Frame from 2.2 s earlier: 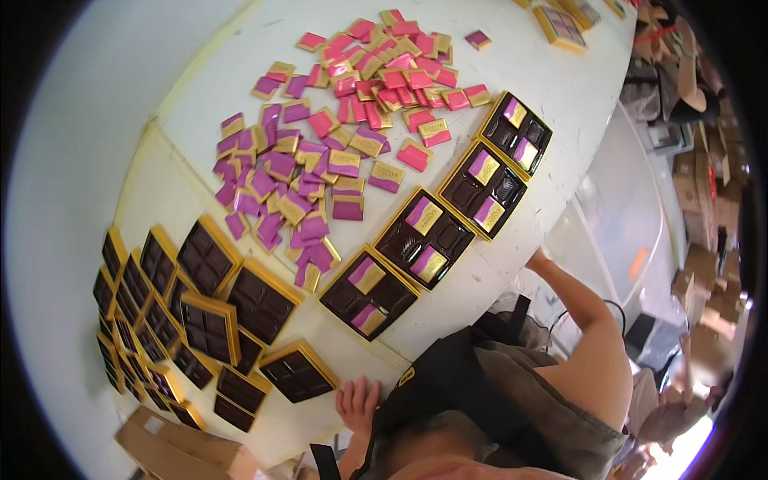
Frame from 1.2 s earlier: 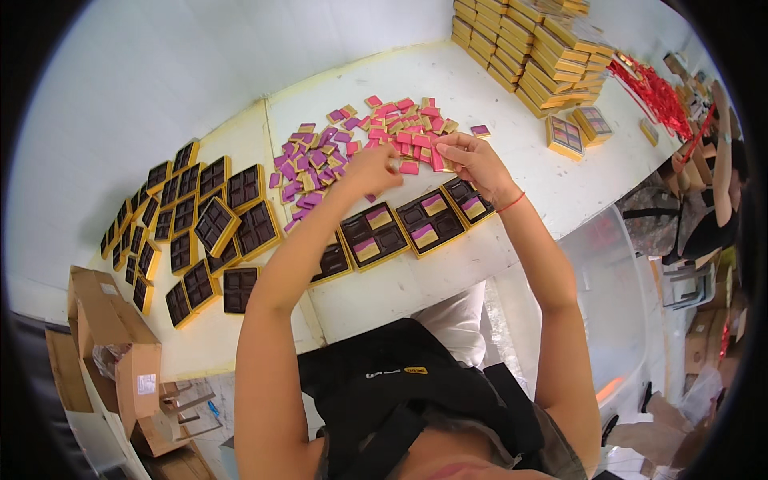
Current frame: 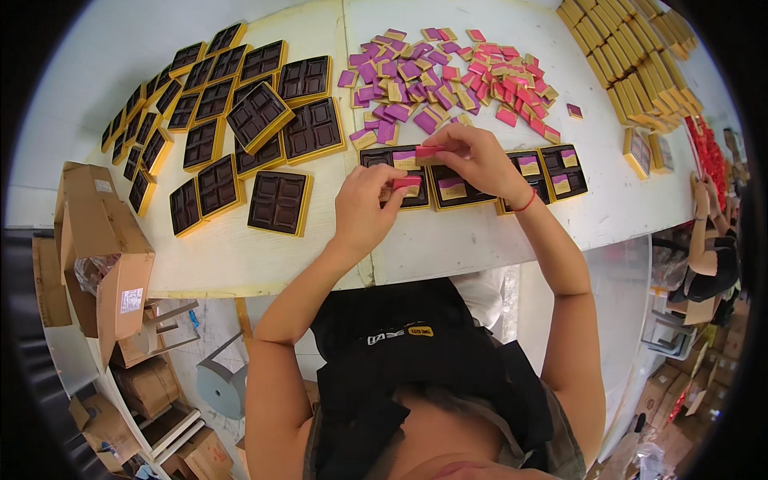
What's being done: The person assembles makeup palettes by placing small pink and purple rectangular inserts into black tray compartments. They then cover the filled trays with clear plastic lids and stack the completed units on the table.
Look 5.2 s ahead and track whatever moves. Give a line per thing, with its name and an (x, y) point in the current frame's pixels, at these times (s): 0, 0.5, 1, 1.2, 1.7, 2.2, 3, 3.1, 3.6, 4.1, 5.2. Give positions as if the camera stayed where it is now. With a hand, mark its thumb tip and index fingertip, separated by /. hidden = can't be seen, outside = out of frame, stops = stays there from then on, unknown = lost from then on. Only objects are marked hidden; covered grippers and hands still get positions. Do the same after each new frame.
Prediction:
black tray with gold rim: (396, 174) (396, 174) (397, 178) (430, 186) stops
pink and gold insert: (428, 154) (380, 162) (372, 170) stops
pink and gold insert: hidden hidden hidden hidden (489, 81) (449, 155) (444, 168) stops
pink and gold insert: hidden hidden hidden (508, 118) (515, 126) (477, 179) (473, 197) stops
pink and gold insert: hidden hidden hidden hidden hidden hidden hidden hidden (511, 135) (502, 166) (501, 164)
pink and gold insert: hidden hidden hidden hidden hidden hidden (543, 130) (541, 130) (556, 137) (535, 191) (535, 193)
left hand: (403, 192)/(399, 177) (419, 227)/(419, 188) (398, 216)/(411, 191) (445, 161)/(452, 139) (486, 93)/(486, 84) (438, 150)/(451, 141) (440, 170)/(447, 153) (479, 118)/(490, 114) (511, 137)/(509, 129) (499, 168)/(506, 154) (504, 104)/(501, 97)
right hand: (438, 153)/(427, 147) (390, 162)/(378, 154) (451, 131)/(441, 118) (508, 123)/(511, 115) (522, 127)/(511, 123) (483, 181)/(483, 174) (482, 205)/(480, 182) (531, 139)/(532, 121) (552, 144)/(550, 137) (538, 209)/(534, 189) (552, 126)/(550, 120)

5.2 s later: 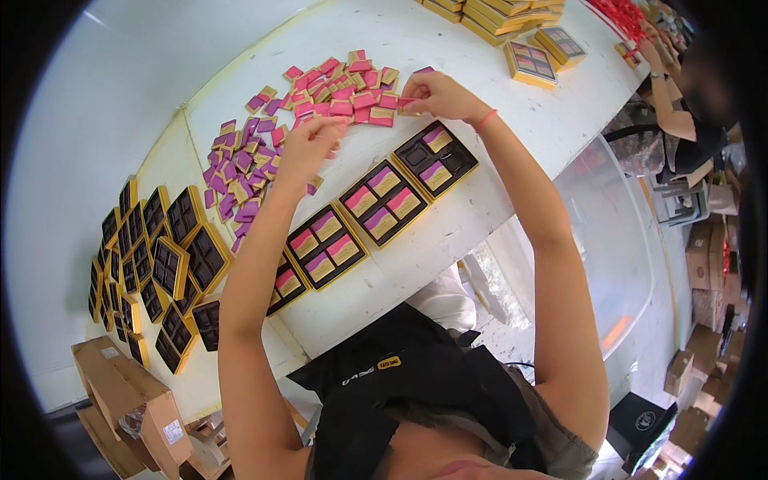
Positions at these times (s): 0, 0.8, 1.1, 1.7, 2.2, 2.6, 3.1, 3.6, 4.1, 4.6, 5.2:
black tray with gold rim: (436, 160) (436, 160) (436, 160) (436, 160) (436, 160) (436, 160) (436, 160) (444, 174) (469, 175) stops
pink and gold insert: (361, 200) (361, 200) (361, 200) (361, 200) (361, 200) (361, 200) (361, 200) (361, 200) (361, 200) (361, 200) (350, 188)
pink and gold insert: (337, 124) (420, 151) (436, 154) stops
pink and gold insert: (408, 104) (458, 167) (462, 171) (481, 176) stops
clear plastic lid: hidden hidden hidden hidden (530, 239) (533, 287) (449, 166) (443, 172) (469, 174) stops
clear plastic lid: hidden hidden hidden hidden hidden (517, 288) (312, 268) (298, 294) (319, 278) (371, 221) (371, 191)
clear plastic lid: hidden hidden hidden hidden hidden (495, 290) (307, 277) (300, 302) (335, 297) (279, 276) (279, 281)
left hand: (339, 130)/(339, 121) (420, 141)/(409, 141) (426, 162)/(427, 147) (292, 228)/(300, 205) (352, 277)/(360, 267) (517, 343)/(478, 215) (333, 324)/(272, 229) (324, 341)/(261, 256) (326, 332)/(313, 230) (330, 298)/(248, 243) (319, 306)/(242, 251)
right hand: (410, 109)/(408, 103) (463, 164)/(451, 159) (463, 184)/(461, 170) (539, 252)/(533, 263) (540, 241)/(534, 244) (536, 269)/(492, 243) (460, 180)/(440, 149) (450, 215)/(411, 151) (450, 259)/(407, 162) (403, 266)/(359, 167) (408, 218)/(343, 165)

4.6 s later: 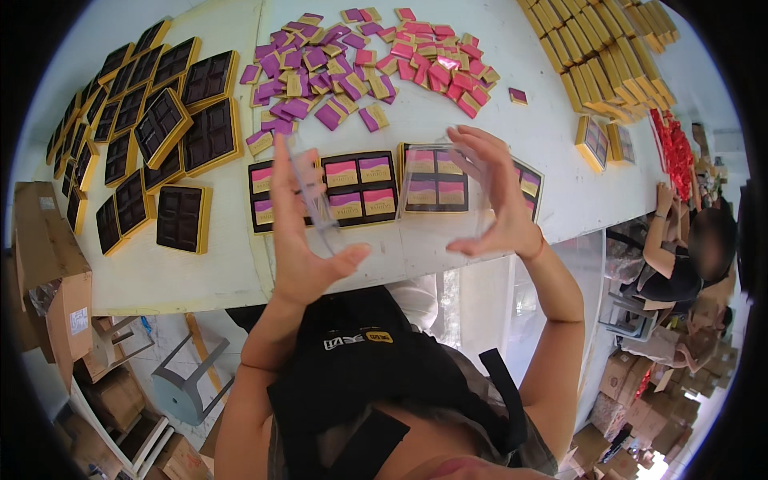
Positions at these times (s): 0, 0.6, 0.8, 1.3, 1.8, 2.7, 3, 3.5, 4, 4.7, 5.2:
black tray with gold rim: (359, 188) (359, 188) (359, 188) (359, 188) (359, 188) (363, 195) (371, 199) stops
black tray with gold rim: (434, 179) (428, 163) (427, 162) (428, 165) (451, 166) stops
pink and gold insert: (420, 161) (410, 147) (411, 147) (413, 150) hidden hidden hidden hidden hidden (434, 150) (434, 150)
pink and gold insert: (451, 193) (446, 175) (445, 175) (447, 178) hidden hidden hidden hidden hidden (468, 178) (468, 178)
clear plastic lid: (442, 192) (428, 162) (427, 162) (428, 165) (453, 165) stops
clear plastic lid: (308, 198) (306, 203) (308, 203) (295, 212) (386, 192) (363, 193) (371, 198) stops
clear plastic lid: hidden hidden hidden hidden hidden hidden hidden hidden (517, 281) (262, 258) (279, 195)
clear plastic lid: hidden hidden hidden hidden hidden hidden hidden hidden (519, 288) (330, 315) (370, 309)
left hand: (374, 250)/(284, 144) (362, 254)/(270, 149) (360, 252)/(274, 151) (280, 247)/(288, 149) (304, 193)/(361, 174) (355, 251)/(348, 207) (346, 238)/(346, 188) (297, 237)/(283, 206) (315, 250)/(312, 229) (302, 332)/(225, 210) (276, 233)/(311, 167)
right hand: (444, 249)/(464, 137) (445, 205)/(417, 123) (444, 196)/(412, 123) (443, 206)/(414, 128) (400, 289)/(402, 115) (374, 254)/(340, 171) (582, 262)/(600, 262) (512, 267)/(501, 273) (517, 298)/(511, 293) (345, 296)/(297, 294) (393, 302)/(378, 282)

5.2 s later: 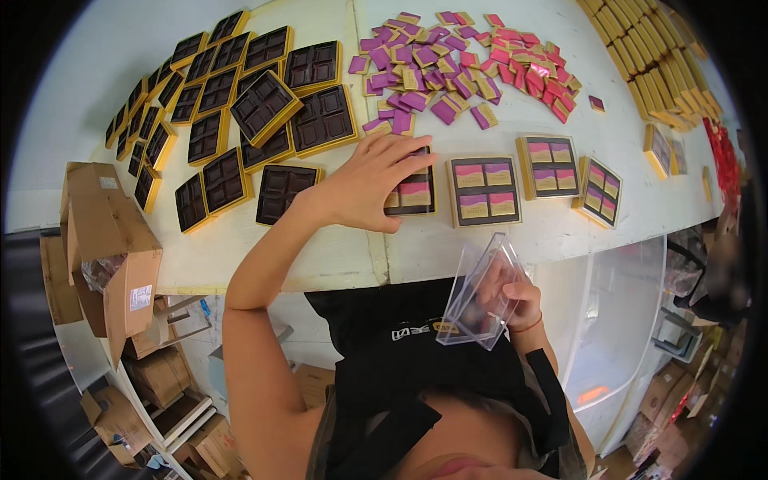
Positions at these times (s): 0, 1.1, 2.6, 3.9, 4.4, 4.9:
black tray with gold rim: (406, 186) (446, 189) (478, 181) (636, 103) outside outside
black tray with gold rim: (484, 190) (484, 190) (470, 192) (633, 113) (583, 6) outside
black tray with gold rim: (548, 166) (548, 166) hidden (624, 119) (580, 16) (573, 2)
black tray with gold rim: (599, 192) (599, 192) (599, 192) (619, 130) (579, 26) (571, 6)
clear plastic lid: (402, 180) (428, 190) (474, 180) (636, 100) outside outside
left hand: (394, 216)/(436, 156) (433, 251)/(449, 128) (456, 183)/(442, 151) (641, 106)/(599, 97) outside outside
right hand: (504, 287)/(488, 269) (481, 249)/(492, 160) (545, 233)/(551, 135) (652, 132)/(646, 122) (611, 51)/(595, 47) (590, 45)/(583, 52)

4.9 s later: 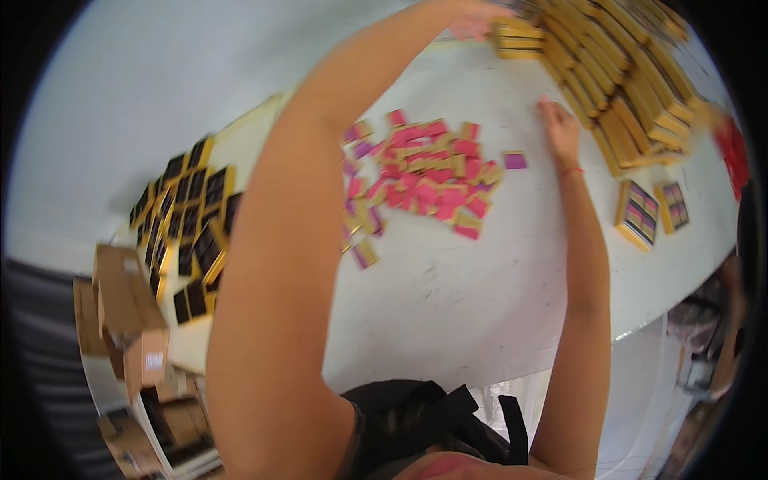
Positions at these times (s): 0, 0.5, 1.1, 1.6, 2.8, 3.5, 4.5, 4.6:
black tray with gold rim: (518, 31) (479, 44) (479, 44) (479, 44) (479, 44) (479, 44) hidden hidden
black tray with gold rim: (194, 300) (230, 310) (270, 310) (302, 323) (370, 332) (391, 336) (419, 330) (419, 330)
black tray with gold rim: (260, 247) (260, 247) (260, 247) (260, 247) (322, 336) (330, 340) stops
black tray with gold rim: (223, 233) (223, 233) (223, 233) (223, 233) (224, 251) (288, 330) stops
black tray with gold rim: (224, 267) (224, 267) (224, 267) (224, 267) (224, 267) (224, 267) (245, 325) (246, 325)
left hand: (513, 19)/(527, 36) (220, 314)/(215, 297) (292, 345)/(287, 332) (310, 348)/(307, 331) (235, 274)/(228, 270) (273, 329)/(260, 305) (253, 360)/(246, 336) (255, 361)/(250, 336)
right hand: (546, 100)/(546, 111) (358, 199)/(349, 141) (189, 422)/(179, 401) (445, 331)/(439, 298) (342, 370)/(321, 318) (353, 371)/(331, 319) (321, 366)/(307, 362) (324, 365)/(311, 361)

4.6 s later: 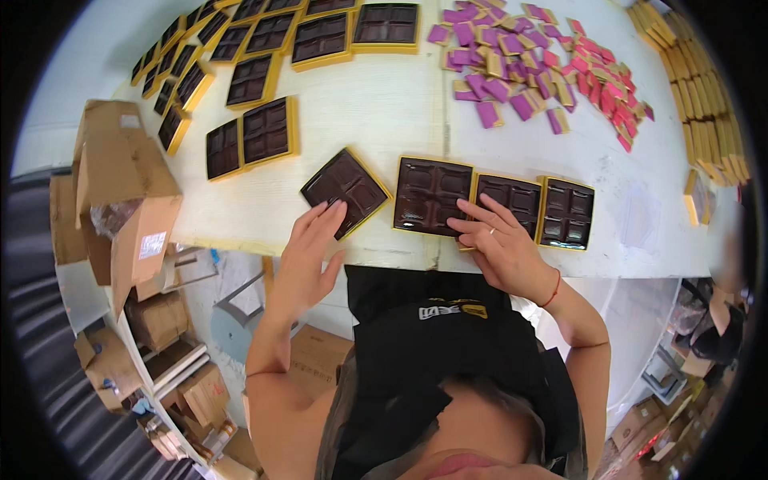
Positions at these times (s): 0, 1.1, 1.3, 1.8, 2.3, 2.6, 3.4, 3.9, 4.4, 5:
black tray with gold rim: (508, 208) (529, 217) stops
black tray with gold rim: (433, 196) (465, 204) stops
black tray with gold rim: (346, 193) (382, 181) (382, 181) (382, 181) (382, 181) (382, 187) (425, 203) stops
purple and gold insert: hidden (496, 102) (437, 121) (345, 152) (358, 169) (370, 177) stops
purple and gold insert: hidden (525, 142) (496, 159) (398, 186) (393, 200) (393, 204) stops
purple and gold insert: hidden hidden hidden hidden hidden (473, 89) (486, 108) (452, 160) (449, 182) (449, 186)
purple and gold insert: hidden hidden hidden hidden hidden hidden (530, 146) (506, 201) (479, 213) (470, 222)
left hand: (342, 250)/(349, 211) (484, 110)/(488, 100) (428, 108)/(437, 107) (349, 138)/(354, 131) (356, 169)/(352, 160) (363, 191)/(364, 175) (466, 107)/(471, 93) (450, 150)/(463, 143) (431, 171)/(442, 148) (434, 191)/(439, 177)
right hand: (472, 248)/(467, 242) (531, 144)/(524, 130) (500, 165)/(492, 148) (406, 195)/(399, 180) (411, 207)/(400, 189) (403, 250)/(401, 215) (538, 163)/(532, 150) (512, 205)/(524, 174) (483, 222)/(479, 210) (480, 249)/(472, 227)

